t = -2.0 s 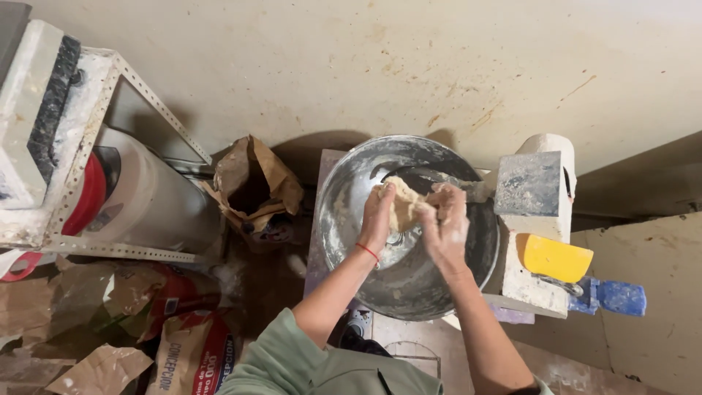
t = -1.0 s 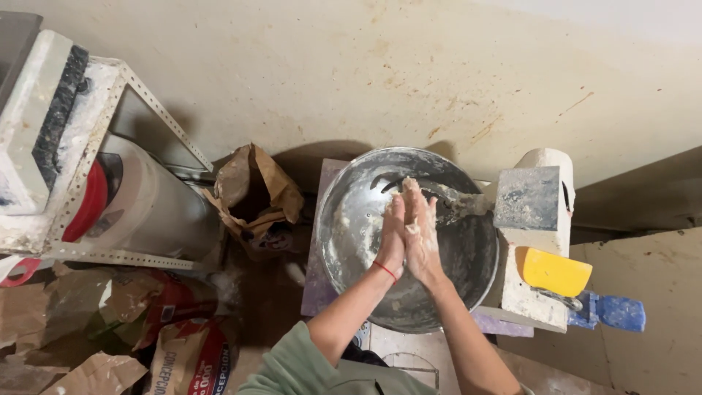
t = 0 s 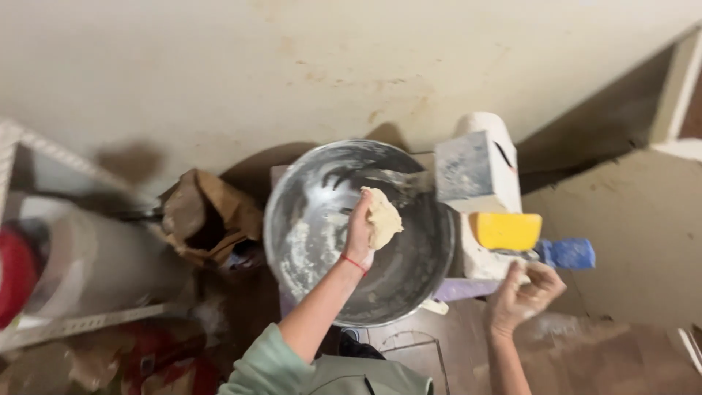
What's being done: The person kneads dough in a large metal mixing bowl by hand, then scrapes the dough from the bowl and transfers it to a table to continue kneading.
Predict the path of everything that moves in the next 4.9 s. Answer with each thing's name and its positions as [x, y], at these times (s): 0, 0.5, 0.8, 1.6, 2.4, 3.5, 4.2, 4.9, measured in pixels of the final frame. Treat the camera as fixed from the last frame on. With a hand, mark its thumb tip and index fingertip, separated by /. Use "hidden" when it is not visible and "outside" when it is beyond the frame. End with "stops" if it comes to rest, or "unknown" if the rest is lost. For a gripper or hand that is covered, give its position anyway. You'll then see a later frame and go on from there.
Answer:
small lump of pale dough: [383, 218] [417, 233] [420, 232] [346, 207] [306, 232] [322, 229] [330, 227] [332, 229]
left hand: [365, 191]/[381, 199] [406, 204]/[419, 212] [411, 204]/[423, 210] [326, 180]/[341, 184] [284, 212]/[300, 211] [305, 205]/[320, 205] [313, 204]/[329, 204] [315, 206]/[330, 206]
right hand: [516, 261]/[530, 265] [535, 263]/[544, 274] [535, 262]/[539, 267] [541, 278]/[563, 279] [411, 173]/[396, 178] [402, 186]/[409, 198] [413, 190]/[411, 195] [400, 198]/[397, 199]

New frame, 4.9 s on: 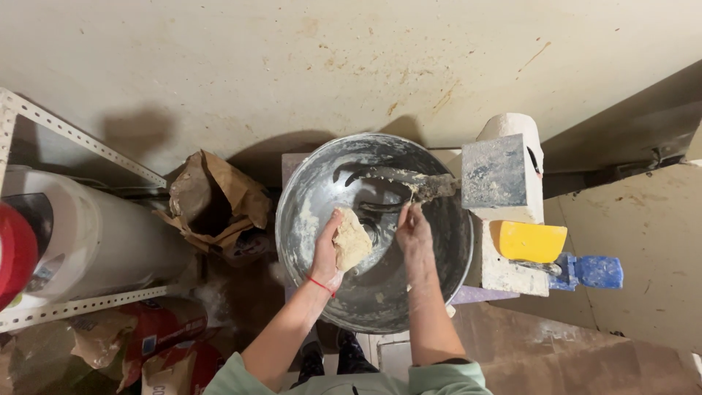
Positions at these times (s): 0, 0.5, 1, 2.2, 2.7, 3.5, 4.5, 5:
small lump of pale dough: [352, 239] [350, 239] [345, 237] [336, 233] [318, 236] [319, 232] [327, 231] [321, 228]
left hand: [336, 213]/[351, 213] [334, 212]/[351, 213] [330, 212]/[346, 213] [318, 208]/[335, 210] [298, 213]/[316, 211] [300, 208]/[317, 205] [309, 207]/[324, 206] [302, 206]/[318, 203]
right hand: [419, 204]/[417, 204] [429, 203]/[434, 204] [416, 188]/[406, 189] [401, 184]/[397, 184] [393, 185]/[389, 173] [399, 193]/[393, 179] [404, 162]/[408, 158] [349, 192]/[350, 188]

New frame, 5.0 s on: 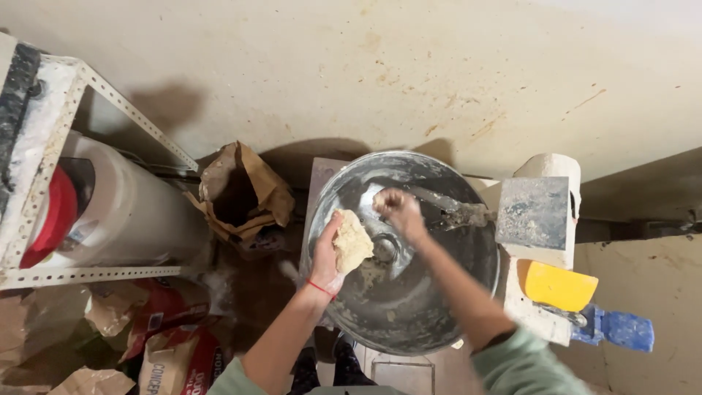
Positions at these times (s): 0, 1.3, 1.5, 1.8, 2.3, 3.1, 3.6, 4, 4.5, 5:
small lump of pale dough: [352, 241] [343, 242] [334, 244] [332, 244] [332, 242] [332, 244] [333, 244] [325, 242] [327, 245] [331, 248]
left hand: [336, 216]/[352, 216] [327, 218]/[343, 218] [318, 218]/[333, 218] [315, 219]/[333, 220] [314, 218]/[331, 216] [320, 225]/[333, 226] [319, 225]/[332, 225] [305, 224]/[323, 220] [309, 227]/[327, 223] [315, 229]/[332, 225]
right hand: [379, 207]/[381, 203] [402, 235]/[398, 225] [397, 228]/[396, 222] [369, 229]/[369, 222] [372, 245]/[367, 235] [384, 250]/[382, 241] [382, 258]/[375, 252] [351, 241]/[349, 233] [352, 296]/[344, 289] [380, 266]/[393, 252]

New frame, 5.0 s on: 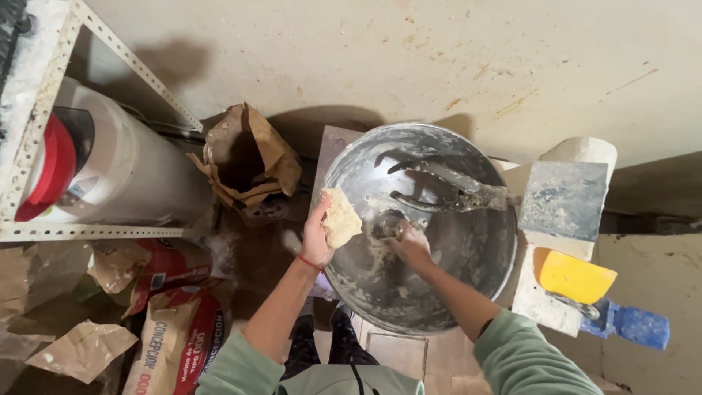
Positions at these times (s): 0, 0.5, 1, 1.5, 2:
small lump of pale dough: [340, 218] [424, 213] outside outside hidden
left hand: [325, 198]/[343, 196] [402, 203]/[427, 198] [588, 361]/[583, 381] outside outside
right hand: [386, 240]/[400, 227] [417, 255]/[430, 221] outside outside outside

